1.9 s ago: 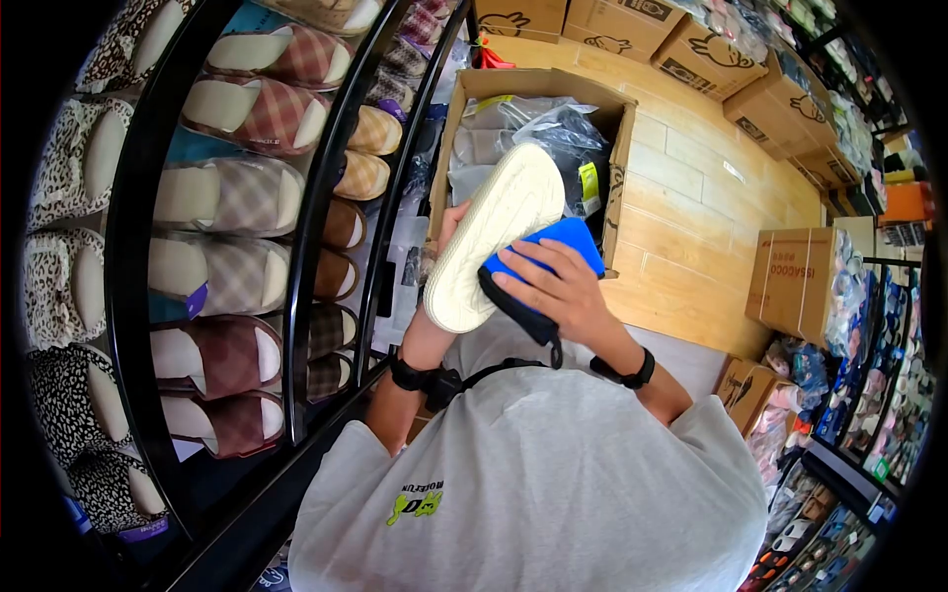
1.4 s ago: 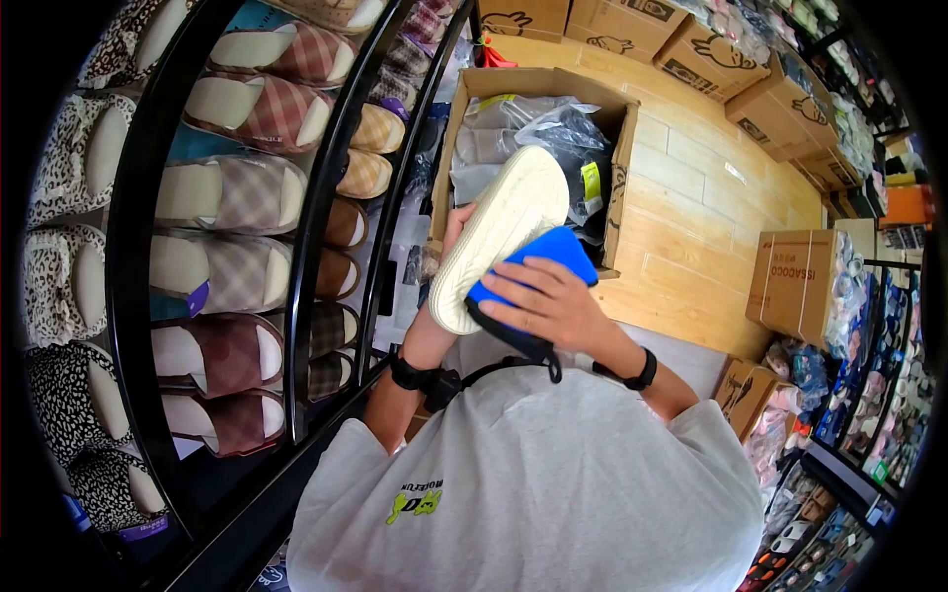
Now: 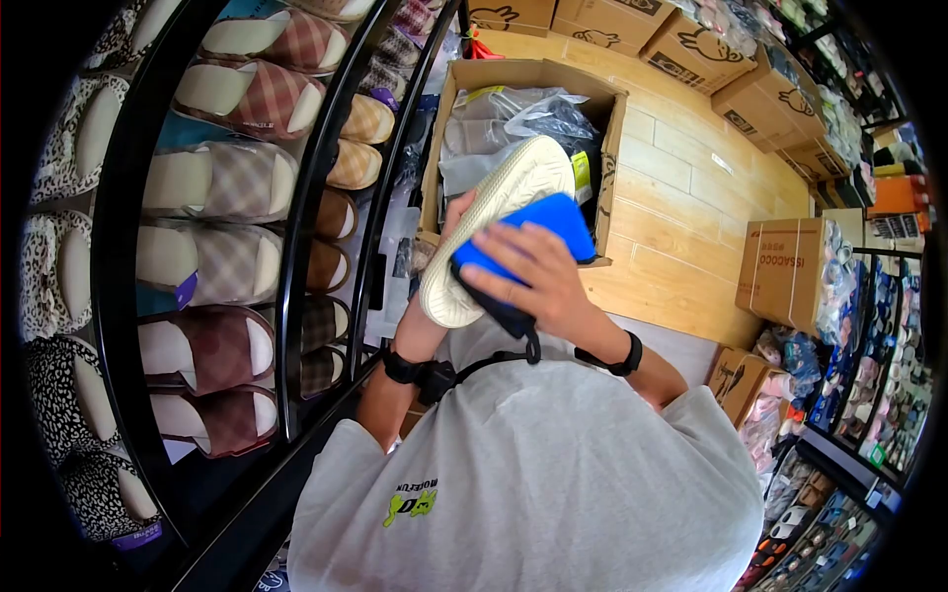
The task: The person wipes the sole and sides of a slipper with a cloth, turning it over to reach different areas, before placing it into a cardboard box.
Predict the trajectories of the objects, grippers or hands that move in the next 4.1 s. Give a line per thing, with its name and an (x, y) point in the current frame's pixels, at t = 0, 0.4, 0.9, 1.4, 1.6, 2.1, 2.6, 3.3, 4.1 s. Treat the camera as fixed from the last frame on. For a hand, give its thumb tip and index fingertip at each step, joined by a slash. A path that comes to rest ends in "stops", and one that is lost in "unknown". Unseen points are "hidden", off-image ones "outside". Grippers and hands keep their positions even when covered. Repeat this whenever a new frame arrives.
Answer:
cream slipper: (495, 228) (485, 238) (486, 235) (485, 231) (483, 237) (480, 240) (482, 240) (477, 243) (480, 250)
blue and black cleaning cloth: (524, 258) (532, 240) (536, 236) (520, 253) (540, 223) (535, 229) (519, 257) (532, 247) (538, 253)
left hand: (474, 204)/(494, 186) (491, 241)/(478, 195) (494, 236)/(476, 193) (472, 232)/(479, 193) (477, 227)/(479, 191) (474, 229)/(477, 196) (474, 241)/(473, 201) (485, 253)/(475, 204) (466, 235)/(476, 200)
right hand: (504, 280)/(470, 258) (507, 263)/(479, 229) (515, 255)/(488, 216) (507, 270)/(471, 245) (522, 249)/(488, 214) (512, 254)/(483, 217) (509, 277)/(470, 256) (517, 270)/(481, 243) (520, 273)/(491, 242)

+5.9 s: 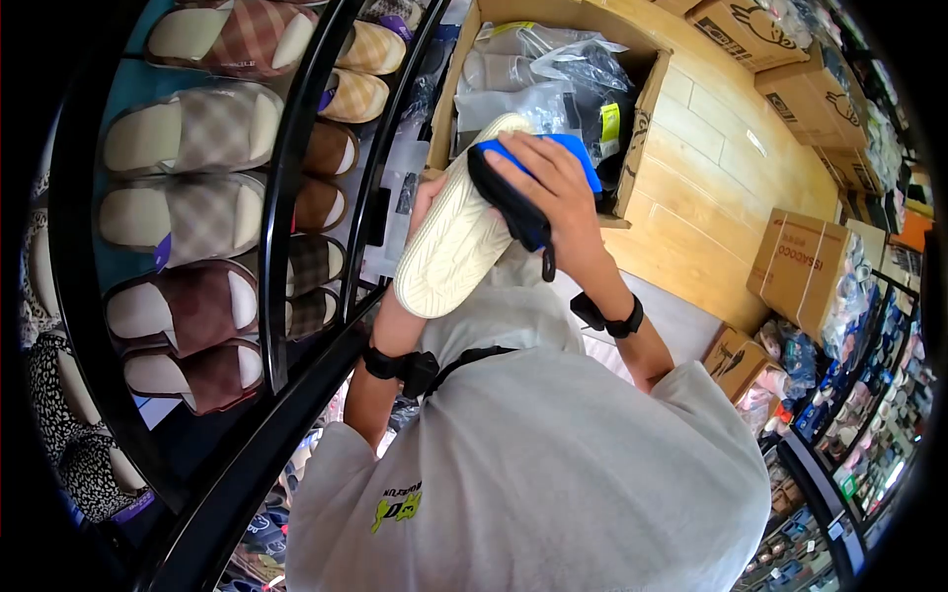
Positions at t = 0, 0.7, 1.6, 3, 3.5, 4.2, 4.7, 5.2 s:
cream slipper: (465, 216) (511, 175) (542, 129) (497, 140) (475, 151) (471, 148) (474, 155) (468, 157)
blue and black cleaning cloth: (535, 182) (564, 192) (569, 159) (567, 127) (536, 164) (496, 205) (514, 199) (507, 198)
left hand: (443, 174)/(481, 165) (498, 135)/(531, 128) (534, 107)/(550, 89) (476, 95)/(517, 104) (452, 111)/(496, 105) (446, 107)/(494, 108) (457, 129)/(473, 110) (455, 138)/(463, 111)
right hand: (501, 208)/(483, 157) (540, 211)/(516, 158) (543, 179)/(522, 123) (556, 141)/(553, 82) (511, 179)/(490, 122) (486, 222)/(448, 182) (502, 217)/(463, 179) (498, 220)/(456, 181)

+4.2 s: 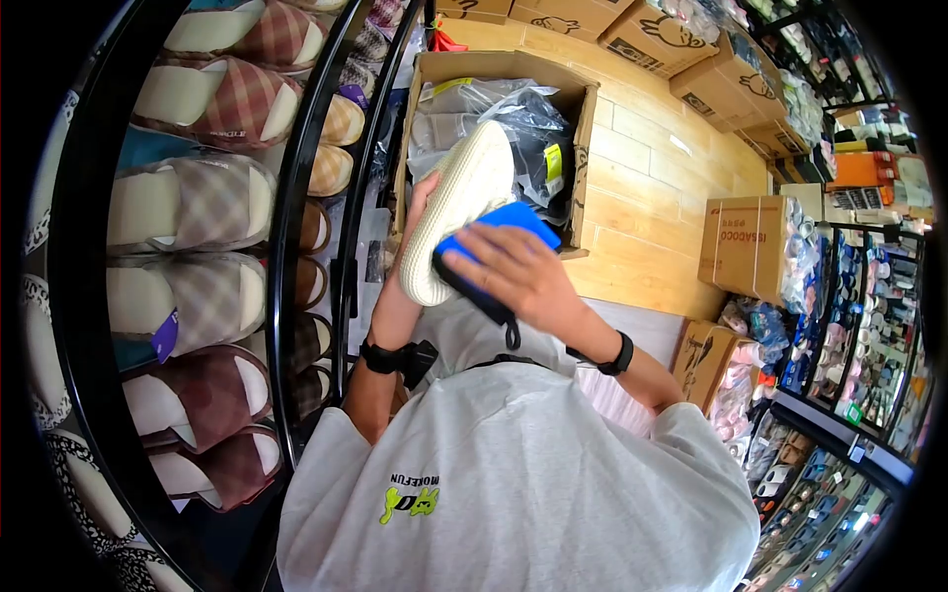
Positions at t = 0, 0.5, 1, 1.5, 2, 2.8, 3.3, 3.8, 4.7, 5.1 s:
cream slipper: (458, 209) (456, 215) (452, 217) (451, 225) (444, 231) (463, 233) (463, 236) (462, 234) (462, 232) (452, 226)
blue and black cleaning cloth: (496, 256) (508, 248) (503, 249) (506, 243) (514, 225) (526, 245) (541, 235) (522, 252) (523, 254) (515, 256)
left hand: (432, 173)/(471, 169) (439, 193)/(449, 173) (440, 202)/(440, 175) (442, 205)/(449, 179) (441, 220)/(436, 183) (454, 209)/(472, 188) (461, 219)/(467, 188) (457, 215)/(469, 185) (440, 187)/(477, 185) (431, 187)/(469, 179)
right hand: (487, 273)/(453, 242) (499, 266)/(464, 238) (496, 269)/(458, 241) (500, 262)/(465, 236) (501, 242)/(471, 205) (513, 259)/(489, 221) (522, 249)/(504, 206) (515, 259)/(489, 220) (515, 263)/(489, 227) (507, 260)/(483, 221)

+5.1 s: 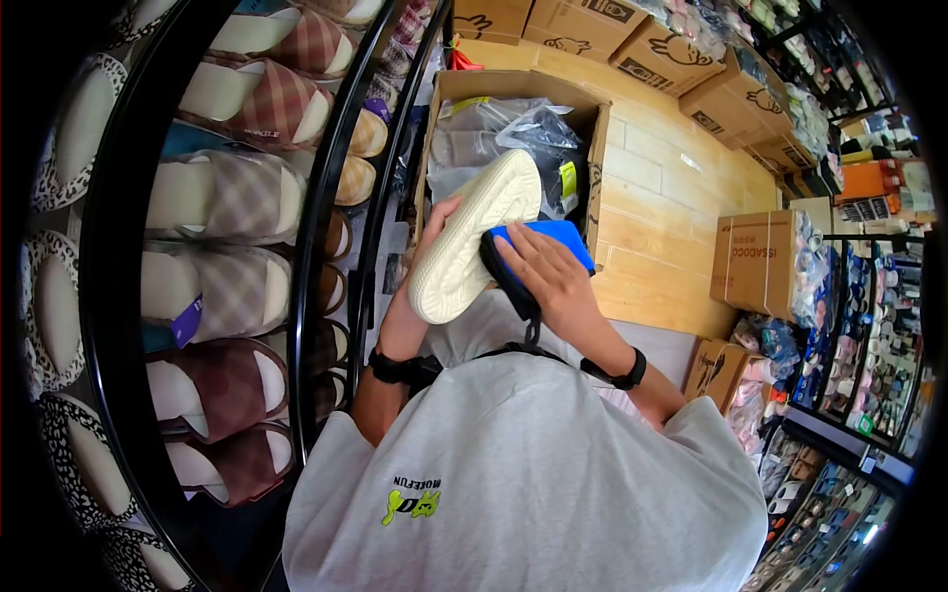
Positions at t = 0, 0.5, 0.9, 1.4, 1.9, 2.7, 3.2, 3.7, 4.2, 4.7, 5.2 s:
cream slipper: (474, 234) (466, 227) (476, 225) (479, 222) (479, 224) (483, 232) (480, 224) (475, 221) (475, 212) (488, 230) (481, 221)
blue and black cleaning cloth: (535, 262) (527, 242) (536, 256) (533, 270) (535, 270) (562, 236) (557, 236) (541, 242) (528, 260) (568, 209) (533, 254)
left hand: (454, 196)/(491, 189) (445, 195)/(476, 183) (458, 187)/(492, 181) (465, 189)/(492, 176) (462, 184)/(499, 179) (474, 212)/(490, 185) (457, 190)/(485, 183) (466, 196)/(477, 177) (450, 177)/(487, 174) (476, 186)/(511, 203) (463, 179)/(501, 181)
right hand: (527, 267)/(505, 228) (528, 247)/(510, 201) (526, 259)/(510, 215) (523, 270)/(503, 228) (522, 273)/(504, 227) (547, 238)/(539, 192) (537, 240)/(526, 193) (522, 250)/(509, 203) (516, 267)/(494, 225) (578, 212)/(568, 161) (527, 258)/(504, 216)

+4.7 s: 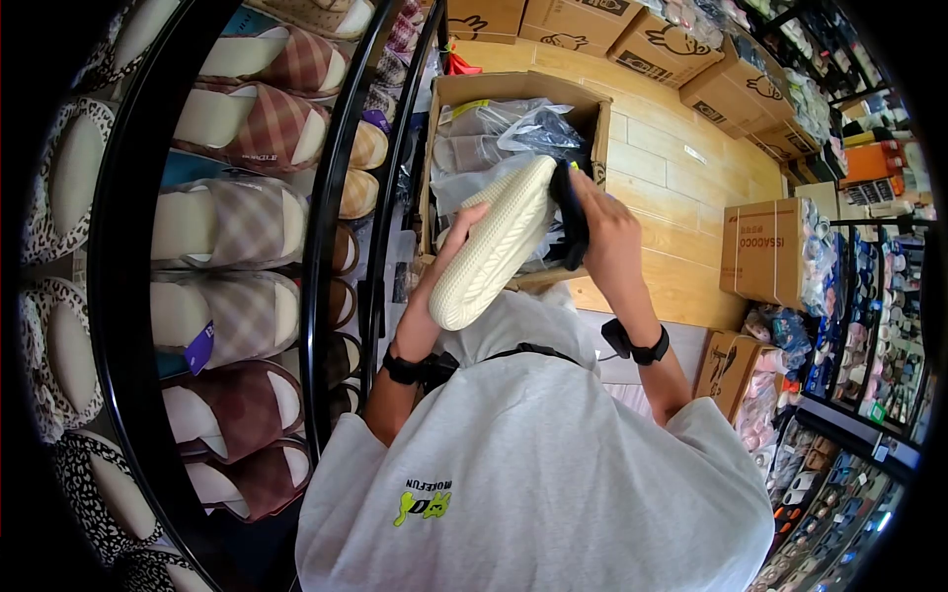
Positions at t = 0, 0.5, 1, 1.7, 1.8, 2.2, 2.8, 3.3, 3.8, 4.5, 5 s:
cream slipper: (493, 241) (485, 232) (478, 224) (486, 237) (484, 238) (483, 235) (479, 239) (484, 246) (482, 243) (484, 247) (477, 253)
blue and black cleaning cloth: (572, 216) (539, 264) (524, 278) (591, 214) (585, 216) (531, 269) (548, 236) (562, 223) (556, 226) (568, 222) (548, 232)
left hand: (479, 197)/(515, 212) (466, 190)/(504, 190) (456, 190)/(489, 183) (464, 201)/(497, 201) (463, 201)/(494, 204) (463, 196)/(502, 195) (474, 223)/(477, 196) (480, 228)/(493, 210) (471, 225)/(483, 202) (483, 243)/(483, 211) (475, 238)/(482, 213)
right hand: (582, 218)/(570, 168) (533, 268)/(508, 227) (512, 289)/(483, 248) (584, 213)/(565, 163) (579, 214)/(563, 164) (521, 281)/(490, 246) (540, 243)/(515, 200) (556, 231)/(533, 186) (544, 238)/(521, 196) (552, 233)/(532, 193) (528, 254)/(502, 215)

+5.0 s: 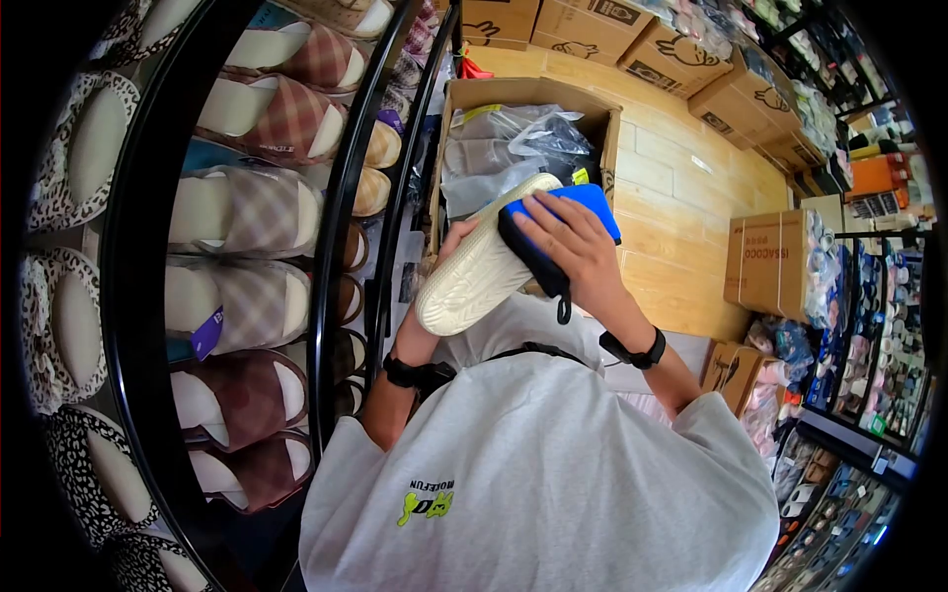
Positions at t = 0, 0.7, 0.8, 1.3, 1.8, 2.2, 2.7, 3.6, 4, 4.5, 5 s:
cream slipper: (487, 253) (487, 235) (489, 227) (484, 231) (486, 233) (494, 233) (496, 227) (491, 236) (486, 242) (483, 230) (492, 228)
blue and black cleaning cloth: (558, 232) (545, 222) (518, 252) (548, 215) (550, 210) (525, 251) (506, 276) (505, 277) (566, 206) (518, 256) (549, 209)
left hand: (485, 238)/(493, 214) (467, 200)/(498, 190) (469, 207)/(481, 190) (460, 198)/(490, 188) (481, 213)/(494, 186) (474, 205)/(495, 192) (488, 219)/(482, 193) (481, 228)/(476, 201) (502, 244)/(483, 200) (478, 221)/(471, 197) (478, 201)/(493, 187)
right hand: (538, 254)/(515, 214) (526, 244)/(499, 203) (505, 275)/(471, 247) (529, 232)/(507, 190) (530, 232)/(508, 187) (513, 275)/(479, 252) (494, 306)/(458, 288) (496, 305)/(458, 288) (553, 217)/(527, 174) (515, 286)/(478, 265) (538, 224)/(518, 182)

